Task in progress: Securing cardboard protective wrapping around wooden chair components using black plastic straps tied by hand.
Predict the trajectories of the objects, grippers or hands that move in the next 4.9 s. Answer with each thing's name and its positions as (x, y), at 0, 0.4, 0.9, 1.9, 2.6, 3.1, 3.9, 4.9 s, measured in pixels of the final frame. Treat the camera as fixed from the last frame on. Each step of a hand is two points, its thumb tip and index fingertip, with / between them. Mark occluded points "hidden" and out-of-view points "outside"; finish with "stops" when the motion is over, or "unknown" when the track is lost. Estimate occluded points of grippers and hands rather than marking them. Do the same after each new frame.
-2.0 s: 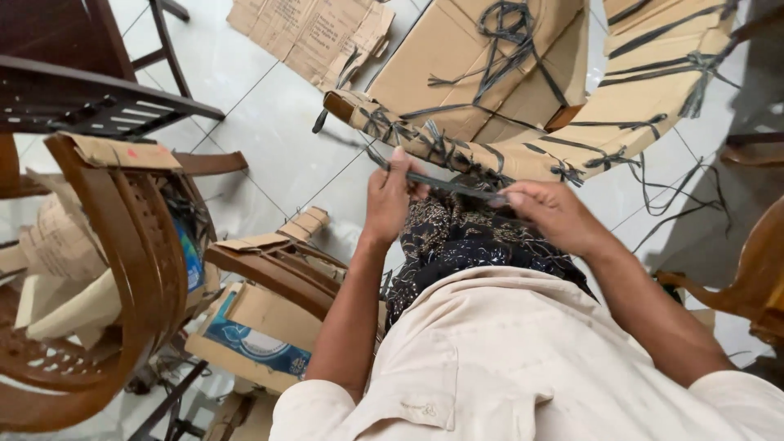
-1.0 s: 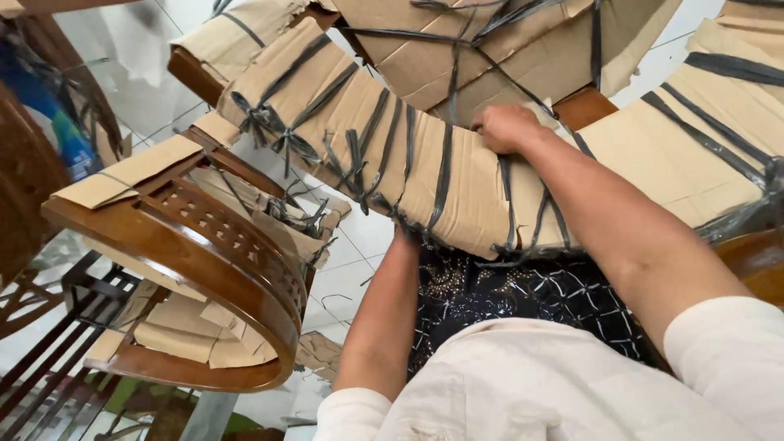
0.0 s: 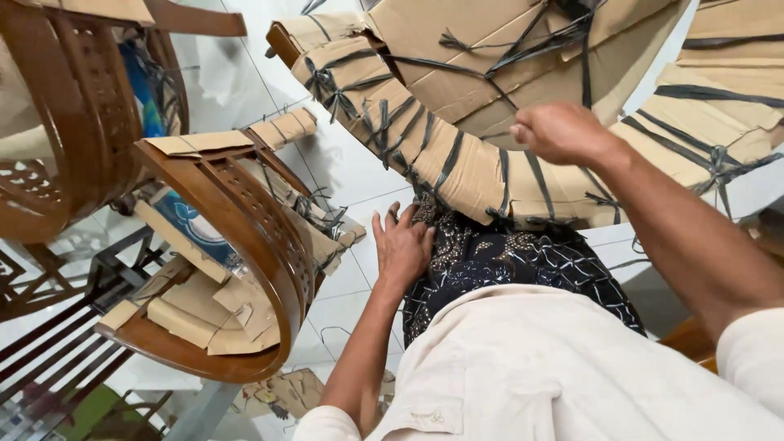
black plastic strap: (505, 165) (473, 187) (458, 200) (453, 209) (450, 206) (453, 204) (463, 200) (466, 186)
left hand: (435, 228)/(428, 236) (454, 202)/(459, 206) (466, 202)/(469, 194) (446, 201)/(455, 211) (440, 193)/(458, 204) (442, 205)/(439, 196) (439, 223)/(447, 235) (469, 190)/(470, 185)
right hand: (512, 137)/(519, 147) (482, 204)/(487, 202) (459, 218)/(468, 215) (460, 224)/(461, 215) (465, 221)/(465, 222) (481, 206)/(473, 206) (483, 174)/(497, 174) (469, 179)/(469, 179)

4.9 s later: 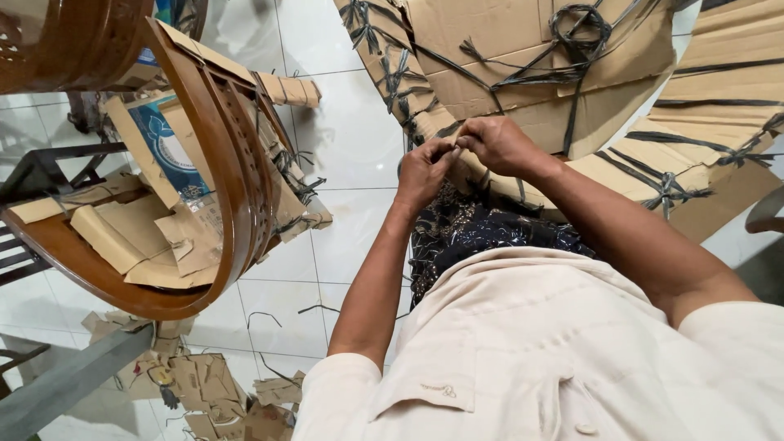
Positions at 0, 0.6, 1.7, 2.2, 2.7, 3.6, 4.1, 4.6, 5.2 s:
black plastic strap: (454, 147) (449, 152) (445, 142) (439, 138) (440, 145) (447, 149) (446, 148) (484, 173) (485, 170)
left hand: (457, 149)/(458, 146) (447, 145)/(445, 146) (439, 135)/(442, 140) (445, 154)/(431, 125) (441, 160)/(435, 127) (451, 154)/(446, 152) (446, 154)/(441, 153) (421, 116)/(388, 90) (399, 101)/(360, 93)
right hand: (459, 141)/(458, 142) (458, 153)/(462, 156) (446, 147)/(444, 146) (450, 144)/(444, 139) (450, 150)/(447, 147) (449, 158)/(447, 162) (447, 152)/(451, 156) (482, 147)/(480, 147) (545, 101)/(542, 100)

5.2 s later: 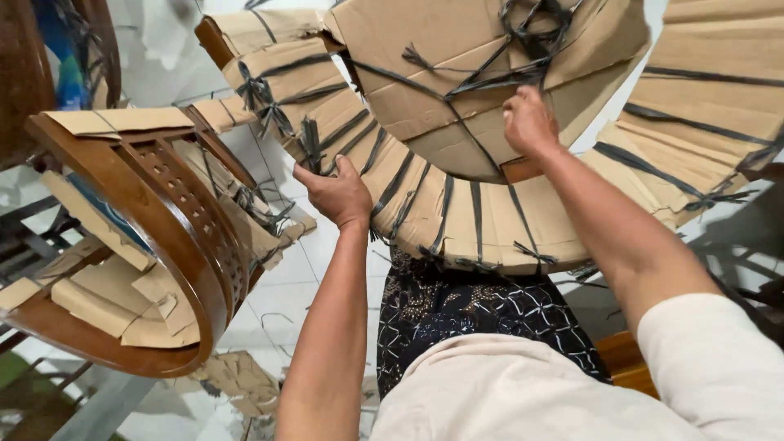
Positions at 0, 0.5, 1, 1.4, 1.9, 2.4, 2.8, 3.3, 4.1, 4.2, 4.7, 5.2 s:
black plastic strap: (490, 70) (521, 72) (545, 52) (482, 117) (441, 132) (414, 144) (400, 141) (370, 183) (358, 201) (351, 205) (349, 206) (355, 197)
left hand: (340, 162)/(296, 161) (334, 156)/(290, 163) (339, 157)/(303, 161) (345, 159)/(298, 159) (382, 209)/(384, 213) (380, 168)/(385, 169) (316, 190)/(328, 185) (321, 208)/(337, 206) (321, 212)/(334, 206) (338, 206)/(348, 199) (347, 202)/(368, 217) (345, 191)/(360, 187)
right hand: (508, 114)/(506, 109) (532, 70)/(527, 68) (550, 58)/(552, 53) (486, 124)/(481, 118) (448, 136)/(444, 134) (418, 150)/(402, 156) (435, 124)/(446, 138) (427, 187)/(436, 185) (380, 194)/(391, 200) (364, 237)/(372, 236) (338, 204)/(327, 193) (356, 212)/(361, 214)

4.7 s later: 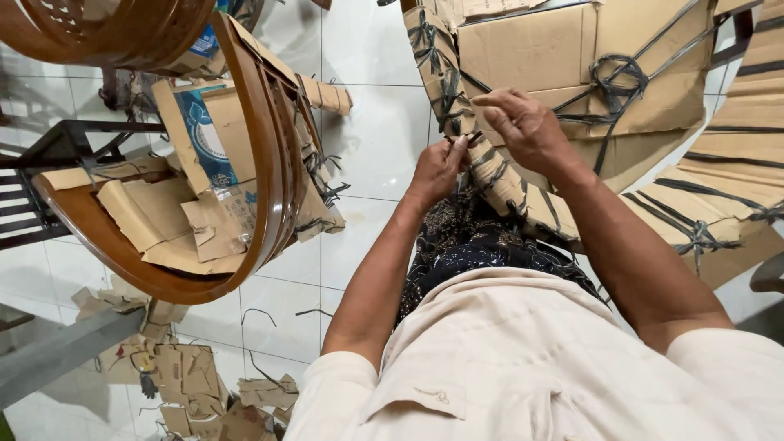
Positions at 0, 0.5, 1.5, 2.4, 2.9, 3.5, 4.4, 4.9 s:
black plastic strap: (472, 137) (467, 142) (461, 132) (472, 146) (461, 144) (479, 134) (469, 155) (471, 136)
left hand: (466, 138)/(473, 162) (458, 137)/(468, 141) (444, 137)/(456, 121) (466, 156)/(454, 158) (432, 153)/(433, 167) (482, 145)/(483, 140) (467, 148)/(460, 141) (454, 132)/(456, 130)
right hand: (487, 113)/(476, 105) (475, 144)/(478, 148) (471, 142)/(459, 136) (480, 125)/(477, 137) (492, 130)/(487, 140) (487, 125)/(485, 132) (483, 165)/(481, 170) (483, 133)/(478, 133)

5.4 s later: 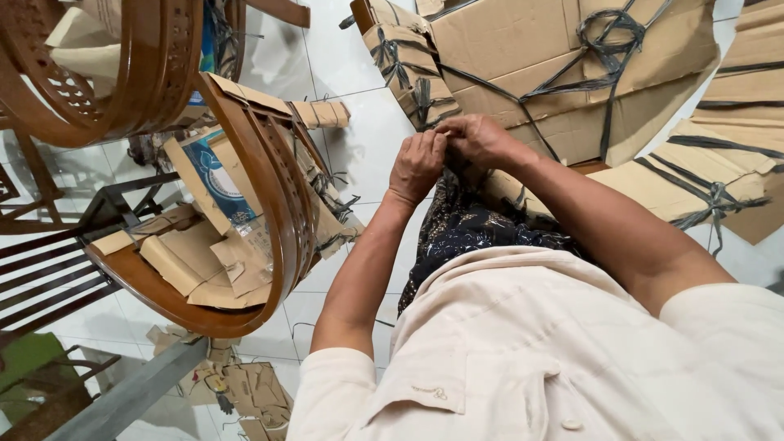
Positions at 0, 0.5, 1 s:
left hand: (441, 139)/(439, 139) (443, 139)/(436, 142) (433, 161)/(430, 161)
right hand: (445, 143)/(431, 136) (442, 141)/(443, 139) (462, 138)/(460, 129)

